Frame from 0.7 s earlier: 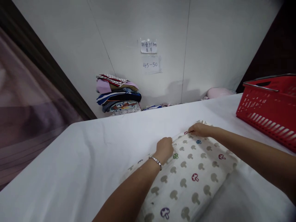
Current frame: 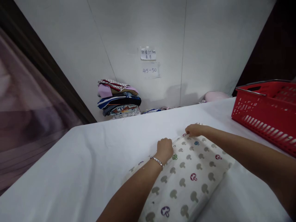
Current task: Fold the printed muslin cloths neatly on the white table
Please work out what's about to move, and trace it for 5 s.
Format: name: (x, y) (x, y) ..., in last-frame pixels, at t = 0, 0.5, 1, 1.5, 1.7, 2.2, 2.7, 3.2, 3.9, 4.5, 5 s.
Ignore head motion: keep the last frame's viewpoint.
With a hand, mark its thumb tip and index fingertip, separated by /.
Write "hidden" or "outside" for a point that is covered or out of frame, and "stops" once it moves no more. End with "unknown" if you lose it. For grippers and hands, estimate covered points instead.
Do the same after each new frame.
right hand: (192, 136)/(188, 136) (192, 136)/(189, 136) (190, 134)/(189, 134) (189, 132)/(186, 133) (186, 136)/(185, 137) (186, 134)/(184, 136) (192, 129)/(189, 126) (198, 127)/(198, 126) (199, 125)/(199, 125) (193, 131)/(193, 125) (193, 132)/(194, 125)

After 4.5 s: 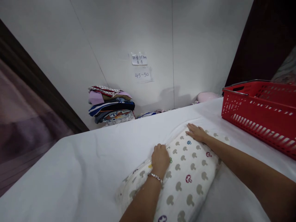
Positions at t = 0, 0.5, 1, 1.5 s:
right hand: (187, 132)/(186, 126) (186, 134)/(187, 127) (200, 137)/(200, 130) (200, 142)/(199, 134)

